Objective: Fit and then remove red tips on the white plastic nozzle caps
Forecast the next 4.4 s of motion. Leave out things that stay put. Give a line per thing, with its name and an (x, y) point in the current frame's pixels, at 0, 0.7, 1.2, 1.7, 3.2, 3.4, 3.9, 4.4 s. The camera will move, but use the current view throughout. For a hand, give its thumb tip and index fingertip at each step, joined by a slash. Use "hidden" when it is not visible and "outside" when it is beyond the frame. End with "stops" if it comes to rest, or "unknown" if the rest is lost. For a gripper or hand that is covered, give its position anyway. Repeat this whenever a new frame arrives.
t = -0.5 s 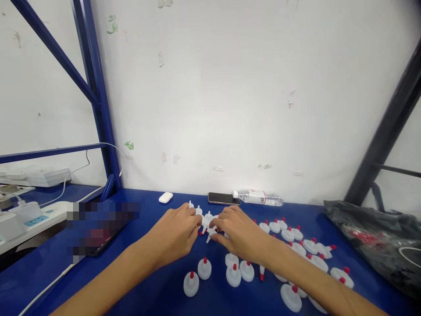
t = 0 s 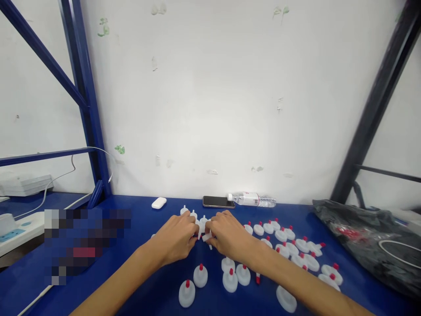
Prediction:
white plastic nozzle cap: (207, 236) (228, 218) (221, 230) (221, 228) (222, 227) (223, 227) (232, 219) (241, 212)
small red tip: hidden hidden hidden (215, 227) (216, 229) (216, 230) (232, 226) (232, 226)
left hand: (193, 237)/(195, 240) (192, 237)/(195, 241) (211, 232)/(216, 233) (214, 227)/(214, 228) (218, 229)/(218, 226) (219, 233)/(222, 230) (215, 231)/(223, 227) (203, 220)/(208, 218)
right hand: (209, 240)/(208, 235) (228, 225)/(229, 224) (223, 238)/(216, 220) (224, 240)/(222, 222) (223, 233)/(218, 216) (223, 235)/(216, 216) (228, 231)/(222, 216) (237, 211)/(235, 211)

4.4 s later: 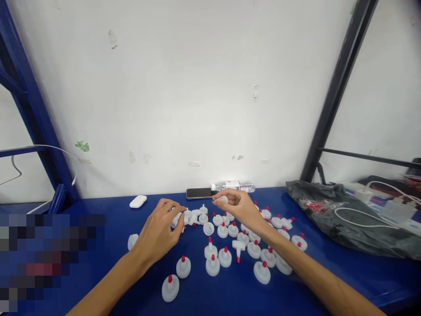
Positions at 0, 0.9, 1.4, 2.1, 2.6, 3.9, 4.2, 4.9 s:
white plastic nozzle cap: (222, 201) (217, 219) hidden hidden hidden hidden hidden hidden
white nozzle cap with red tip: (239, 248) (239, 248) (239, 248) (245, 252) (248, 268) stops
left hand: (183, 214)/(189, 211) (188, 225)/(198, 214) (187, 228)/(195, 222) (192, 225)/(197, 213) (193, 225)/(199, 213) (194, 227)/(199, 215) (196, 228)/(200, 213) (199, 231)/(205, 218)
right hand: (216, 201)/(215, 201) (215, 209)/(210, 204) (219, 220)/(205, 216) (216, 221)/(210, 221) (216, 223)/(214, 225) (213, 216)/(212, 219) (208, 220)/(205, 215) (206, 222)/(205, 220)

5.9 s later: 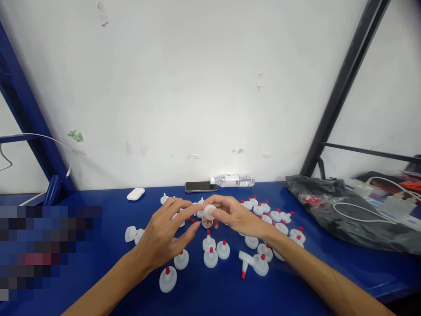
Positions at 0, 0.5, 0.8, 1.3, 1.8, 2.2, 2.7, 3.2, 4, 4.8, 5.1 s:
white plastic nozzle cap: (210, 212) (213, 209) (215, 205) (222, 213) hidden hidden hidden hidden hidden hidden hidden
white plastic nozzle cap: (207, 223) (207, 223) (207, 223) (207, 223) (208, 223) (205, 217) (203, 222) (203, 221) (201, 220) (204, 211) (204, 212)
left hand: (195, 223)/(203, 208) (186, 214)/(195, 200) (184, 212)/(195, 200) (186, 216)/(190, 213) (188, 222)/(194, 219) (187, 222)/(192, 225) (193, 217)/(197, 215) (193, 215)/(199, 217) (198, 214)/(196, 212) (198, 212)/(197, 203) (198, 214)/(199, 198)
right hand: (208, 210)/(201, 212) (210, 212)/(204, 207) (209, 205)/(207, 203) (219, 215)/(213, 214) (207, 221)/(207, 221) (208, 216)/(202, 214) (206, 223)/(198, 226) (206, 222)/(199, 224) (206, 222)/(198, 223) (221, 211)/(205, 218) (219, 213)/(205, 220)

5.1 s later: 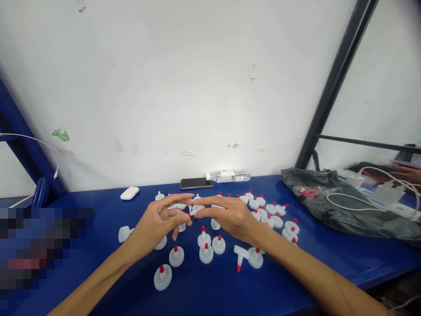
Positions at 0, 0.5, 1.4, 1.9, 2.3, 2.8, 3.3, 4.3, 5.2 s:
small red tip: (190, 208) hidden hidden hidden (193, 225) (194, 222) (200, 208) hidden hidden
small red tip: hidden hidden hidden hidden hidden hidden hidden (196, 219) (196, 203)
left hand: (191, 212)/(192, 195) (196, 224)/(201, 210) (199, 227)/(194, 208) (199, 224)/(198, 209) (199, 225)/(198, 209) (195, 221)/(197, 207) (179, 215)/(181, 210) (197, 199)/(197, 200) (196, 218)/(196, 223)
right hand: (213, 210)/(198, 217) (207, 215)/(196, 227) (198, 222)/(191, 213) (198, 223)/(193, 213) (198, 224)/(197, 217) (197, 222)/(194, 213) (201, 213)/(200, 210) (207, 207)/(203, 204) (206, 202)/(204, 191)

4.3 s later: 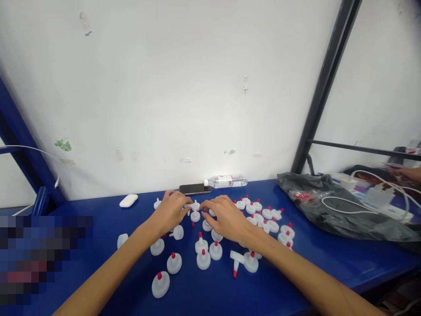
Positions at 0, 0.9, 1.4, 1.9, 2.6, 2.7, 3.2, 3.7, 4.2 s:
small red tip: (193, 225) (193, 209) (193, 200) (195, 202) (194, 205) (202, 204) hidden hidden hidden
left hand: (194, 205)/(195, 206) (194, 224)/(194, 229) (193, 199)/(195, 198) (200, 202)/(197, 200) (197, 207)/(201, 198) (199, 209)/(204, 200) (200, 210)/(208, 205) (202, 215)/(210, 208) (202, 215)/(209, 207)
right hand: (204, 213)/(200, 210) (203, 208)/(201, 197) (202, 211)/(198, 199) (201, 209)/(200, 199) (198, 208)/(197, 193) (198, 209)/(196, 198) (201, 212)/(194, 204) (201, 217)/(193, 207) (200, 217)/(194, 209)

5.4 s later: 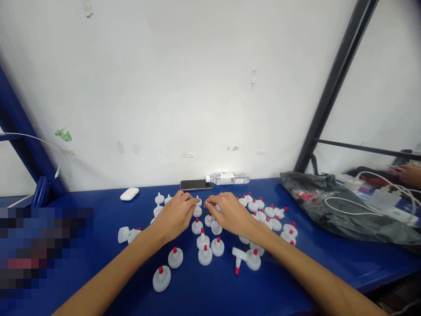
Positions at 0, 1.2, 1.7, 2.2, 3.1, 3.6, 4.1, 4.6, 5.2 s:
white plastic nozzle cap: hidden (208, 203) (208, 203) (208, 203) (205, 199) (213, 198) (215, 193) (217, 203) hidden
small red tip: hidden hidden hidden (203, 202) (209, 200) (212, 199) hidden hidden hidden
left hand: (195, 205)/(202, 204) (191, 211)/(194, 216) (197, 200)/(200, 197) (203, 199)/(206, 201) (203, 205)/(209, 202) (199, 201)/(204, 189) (194, 215)/(203, 217) (193, 210)/(202, 209) (184, 205)/(198, 201)
right hand: (208, 203)/(206, 211) (206, 208)/(203, 199) (206, 209)/(203, 199) (204, 211)/(201, 200) (203, 205)/(201, 191) (207, 203)/(208, 190) (210, 192)/(210, 194) (207, 202)/(205, 202) (206, 204)/(205, 210)

